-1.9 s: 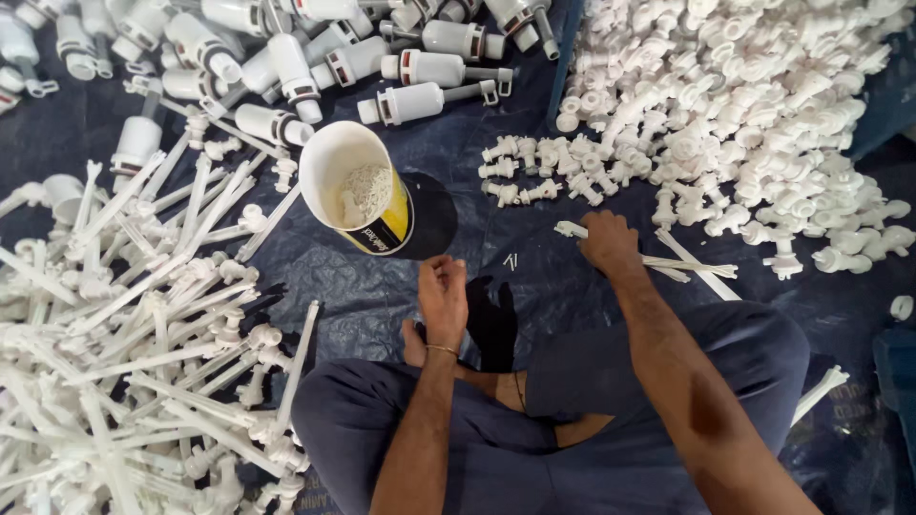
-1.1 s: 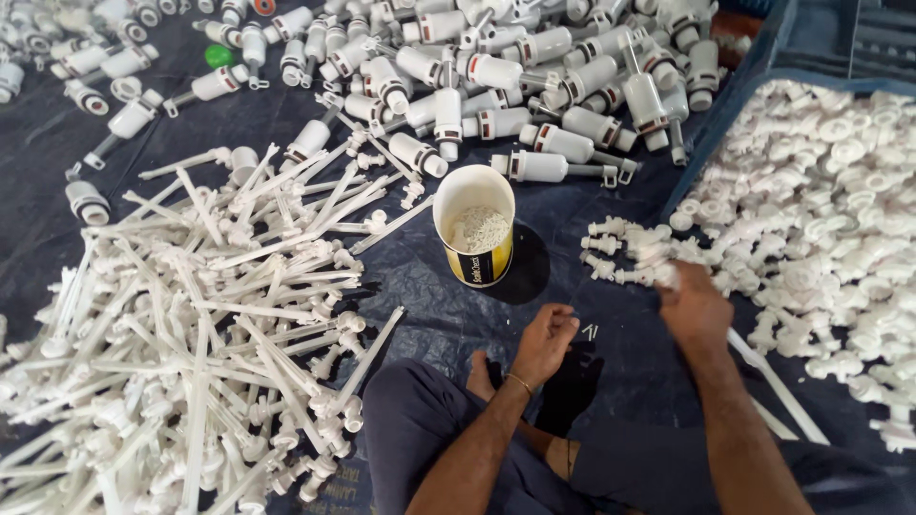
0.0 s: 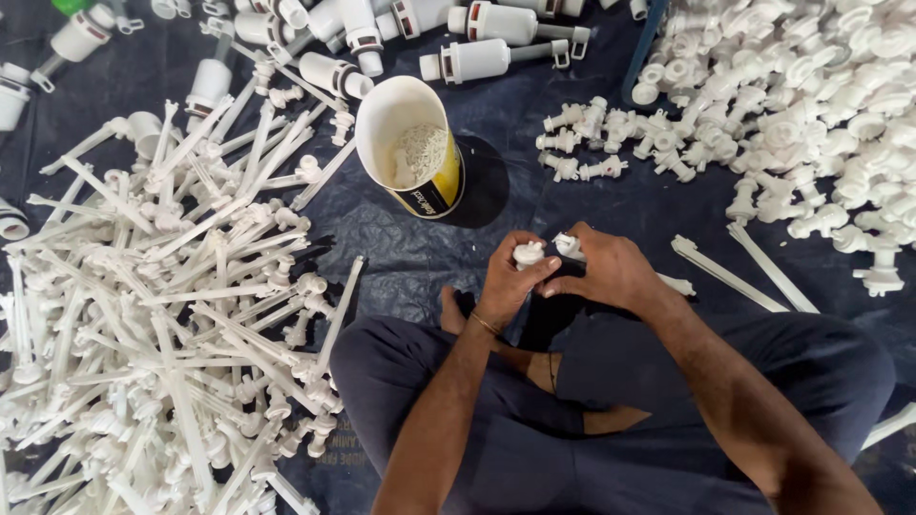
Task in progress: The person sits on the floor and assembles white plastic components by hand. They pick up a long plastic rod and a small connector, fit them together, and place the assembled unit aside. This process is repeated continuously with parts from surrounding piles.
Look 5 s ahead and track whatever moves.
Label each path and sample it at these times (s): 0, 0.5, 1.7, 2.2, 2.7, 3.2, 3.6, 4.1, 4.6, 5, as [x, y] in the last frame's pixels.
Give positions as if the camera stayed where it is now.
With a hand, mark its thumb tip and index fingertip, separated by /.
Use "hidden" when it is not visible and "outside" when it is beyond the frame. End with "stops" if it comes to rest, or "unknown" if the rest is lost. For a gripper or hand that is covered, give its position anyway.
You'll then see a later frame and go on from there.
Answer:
long white plastic rod: [627, 267] [627, 275] [637, 268] [550, 201] [561, 202] [575, 206] [584, 213] [573, 210] [583, 210] [617, 261]
small white plastic connector: [528, 256] [541, 269] [541, 270] [484, 239] [495, 240] [510, 240] [516, 251] [522, 255] [527, 260] [533, 265]
left hand: [552, 261]/[543, 245] [565, 274]/[560, 249] [561, 268]/[559, 260] [499, 237]/[489, 234] [512, 236]/[504, 232] [526, 240]/[511, 231] [536, 247]/[526, 235] [540, 249]/[527, 233] [546, 264]/[537, 239] [559, 282]/[542, 255]
right hand: [545, 290]/[572, 246] [552, 282]/[572, 253] [553, 284]/[575, 255] [568, 242]/[554, 228] [576, 237]/[578, 237] [547, 239]/[546, 229] [540, 245]/[543, 236] [536, 249]/[546, 247] [544, 252]/[551, 242] [543, 270]/[553, 253]

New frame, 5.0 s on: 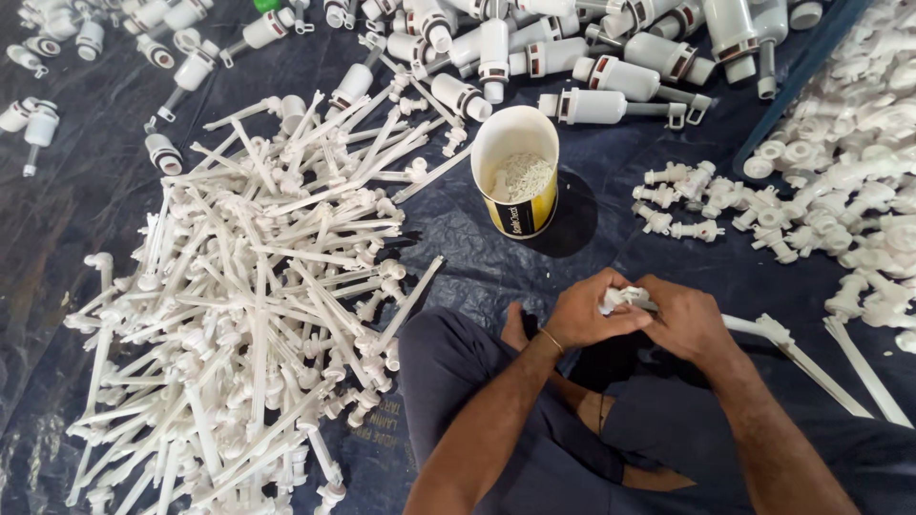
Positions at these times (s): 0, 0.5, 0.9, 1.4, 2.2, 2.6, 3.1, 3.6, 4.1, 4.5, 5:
long white plastic rod: [707, 316] [696, 321] [682, 285] hidden hidden hidden hidden hidden hidden hidden hidden
long white plastic rod: [819, 375] [819, 375] [819, 375] [819, 375] [767, 290] [704, 305] [700, 293] [718, 286] [718, 294] [719, 296] [664, 229]
small white plastic connector: [615, 300] [613, 299] [603, 259] hidden hidden hidden hidden hidden hidden hidden hidden
small white plastic connector: [697, 230] [697, 230] [697, 230] [697, 230] [701, 230] [632, 290] [606, 269] [620, 272] [623, 283] [621, 284] [582, 258]
left hand: [640, 323]/[626, 293] [643, 304]/[620, 294] [577, 245]/[573, 244] [588, 260]/[578, 258] [615, 273]/[605, 269] [631, 298]/[626, 257] [623, 277]/[612, 251] [633, 288]/[633, 264] [636, 294]/[632, 284] [634, 297]/[633, 287] [593, 262]/[585, 258]
right hand: [626, 307]/[639, 294] [620, 299]/[630, 304] [668, 291]/[682, 269] [723, 279]/[744, 265] [703, 251]/[714, 234] [652, 290]/[648, 270] [648, 282]/[672, 257] [622, 305]/[656, 272] [625, 301]/[656, 288] [620, 306]/[654, 287] [664, 282]/[665, 271]

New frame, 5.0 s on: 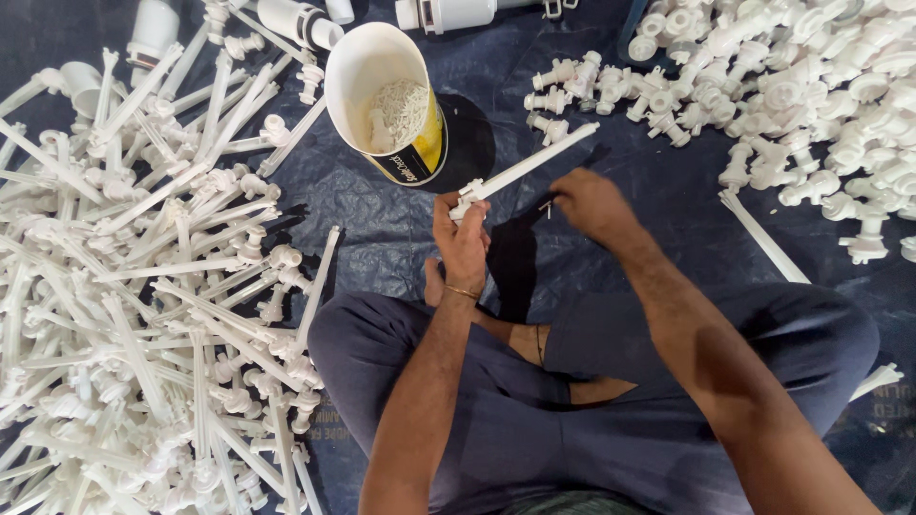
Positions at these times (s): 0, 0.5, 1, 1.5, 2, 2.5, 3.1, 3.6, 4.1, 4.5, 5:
long white plastic rod: [534, 160] [540, 168] [540, 171] [540, 173] [551, 149] [592, 210] [575, 205] [270, 309] hidden hidden hidden
long white plastic rod: [764, 237] [764, 237] [764, 237] [764, 237] [764, 237] [764, 237] [764, 237] [764, 237] [764, 237] [742, 233] [629, 160]
small white plastic connector: [464, 206] [471, 208] [479, 211] [483, 214] [497, 217] [505, 222] [485, 200] hidden hidden hidden hidden
small white plastic connector: [548, 127] [548, 127] [548, 127] [548, 127] [548, 127] [548, 127] [548, 127] [548, 127] [522, 159] [495, 200] [486, 200]
tiny white pin: [545, 203] [546, 201] [501, 199] [495, 206] hidden hidden hidden hidden hidden hidden hidden
left hand: [480, 202]/[471, 199] [488, 202]/[479, 199] [495, 209]/[485, 202] [502, 210]/[490, 202] [518, 220]/[502, 194] [532, 235]/[511, 210] [485, 194]/[456, 185] [491, 201]/[476, 194] [506, 217]/[483, 181] [512, 208]/[500, 189] [501, 193]/[503, 186]
right hand: [558, 198]/[557, 186] [549, 207]/[549, 200] [514, 201]/[508, 189] [504, 212]/[508, 200] [506, 209]/[513, 203] [517, 226]/[530, 212] [542, 213]/[550, 185] [565, 157]/[567, 146] [529, 162]/[530, 140] [704, 194]/[722, 179] [684, 104]/[713, 73]

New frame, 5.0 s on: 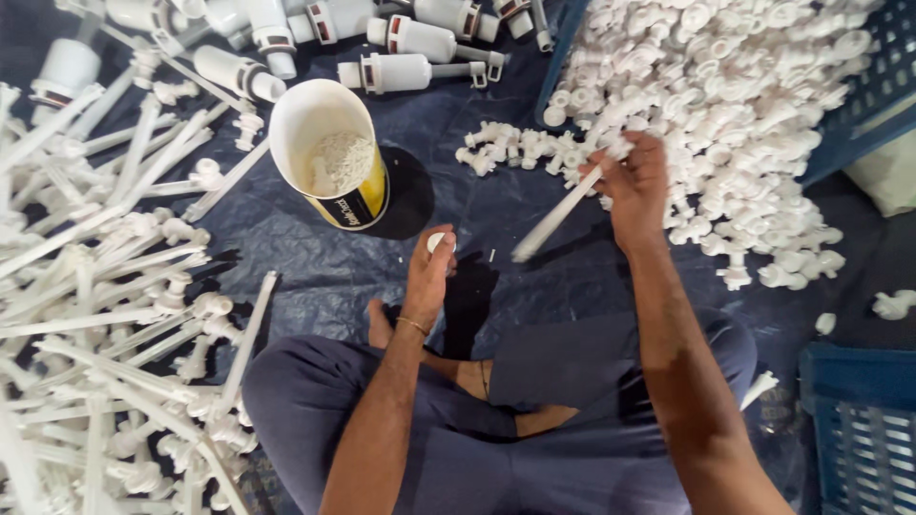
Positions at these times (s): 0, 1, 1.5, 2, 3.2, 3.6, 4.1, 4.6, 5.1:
long white plastic rod: [568, 205] [516, 252] [528, 262] [548, 257] [488, 208] [480, 210] [489, 225] [492, 221] [532, 242]
small white plastic connector: [439, 245] [434, 252] [455, 261] [464, 267] [421, 250] [424, 250] [446, 260] [456, 264] [456, 270]
tiny white pin: [492, 255] [492, 255] [492, 255] [492, 255] [492, 255] [479, 247] [458, 252] hidden hidden
left hand: [454, 238]/[453, 232] [438, 242]/[447, 232] [481, 263]/[464, 244] [484, 265]/[479, 258] [434, 245]/[426, 243] [440, 245]/[428, 238] [461, 257]/[448, 242] [472, 263]/[456, 244] [475, 273]/[467, 251]
right hand: [603, 162]/[622, 138] [484, 250]/[473, 225] [473, 287]/[478, 253] [473, 275]/[494, 258] [499, 256]/[490, 250] [483, 248]/[483, 243] [465, 257]/[469, 241] [469, 262]/[476, 239] [469, 272]/[481, 245]

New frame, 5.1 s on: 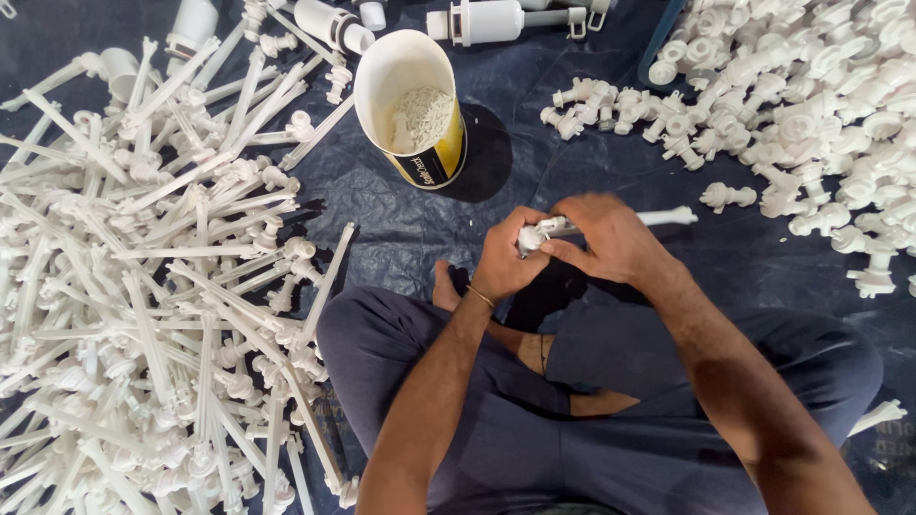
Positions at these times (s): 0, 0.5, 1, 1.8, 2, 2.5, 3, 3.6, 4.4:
long white plastic rod: [620, 220] [621, 235] [590, 222] hidden hidden hidden hidden hidden hidden
long white plastic rod: [872, 419] [872, 419] [872, 419] [872, 419] [872, 419] [890, 414] [906, 410] [649, 235] [650, 251]
small white plastic connector: [531, 239] [533, 237] [510, 218] hidden hidden hidden hidden hidden hidden
small white plastic connector: [727, 196] [727, 196] [727, 196] [735, 179] [686, 190] [536, 210] [537, 217] [525, 229] [554, 246]
left hand: [550, 245]/[546, 220] [566, 238]/[542, 228] [493, 196]/[484, 197] [505, 207]/[494, 205] [514, 210]/[502, 207] [538, 228]/[530, 211] [527, 228]/[523, 199] [542, 233]/[533, 217] [569, 252]/[567, 241]
right hand: [545, 243]/[561, 216] [541, 240]/[565, 239] [572, 234]/[578, 214] [676, 188]/[707, 164] [664, 199]/[672, 186] [874, 306]/[873, 271] [871, 385]/[895, 375] [580, 238]/[607, 198] [560, 255]/[588, 243]

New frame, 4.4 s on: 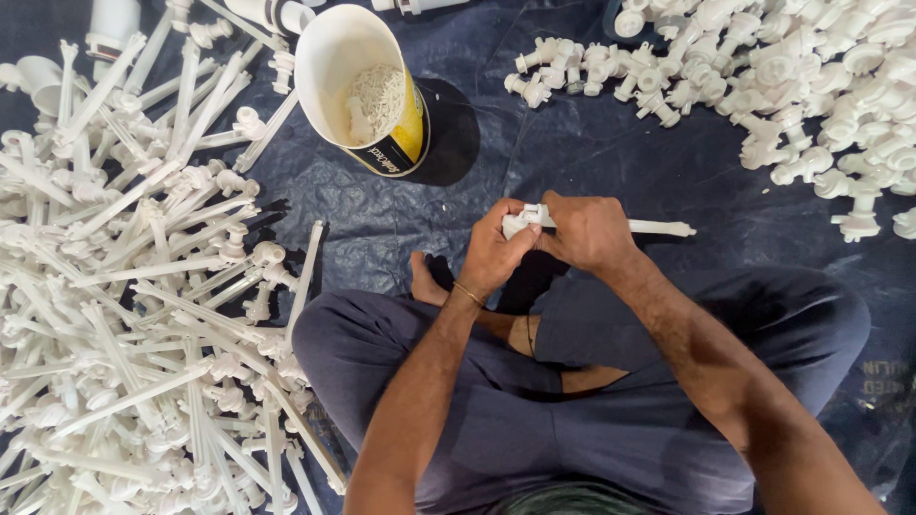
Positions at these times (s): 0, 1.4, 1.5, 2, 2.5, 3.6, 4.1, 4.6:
long white plastic rod: [613, 223] [535, 218] [533, 219] [509, 194] [485, 168] [497, 151] [514, 163] [505, 161]
small white plastic connector: [517, 225] [495, 210] [501, 210] [480, 198] [459, 185] [443, 195] [468, 204] [483, 208]
left hand: [536, 228]/[532, 216] [520, 212]/[512, 198] [523, 210]/[515, 199] [528, 201]/[523, 198] [480, 174]/[469, 169] [467, 184]/[464, 176] [491, 196]/[483, 179] [509, 203]/[489, 178]
right hand: [527, 232]/[554, 216] [481, 153]/[482, 141] [418, 116]/[414, 107] [396, 112]/[393, 112] [431, 62]/[428, 56] [534, 176]/[532, 165] [501, 195]/[497, 184] [504, 200]/[510, 196]

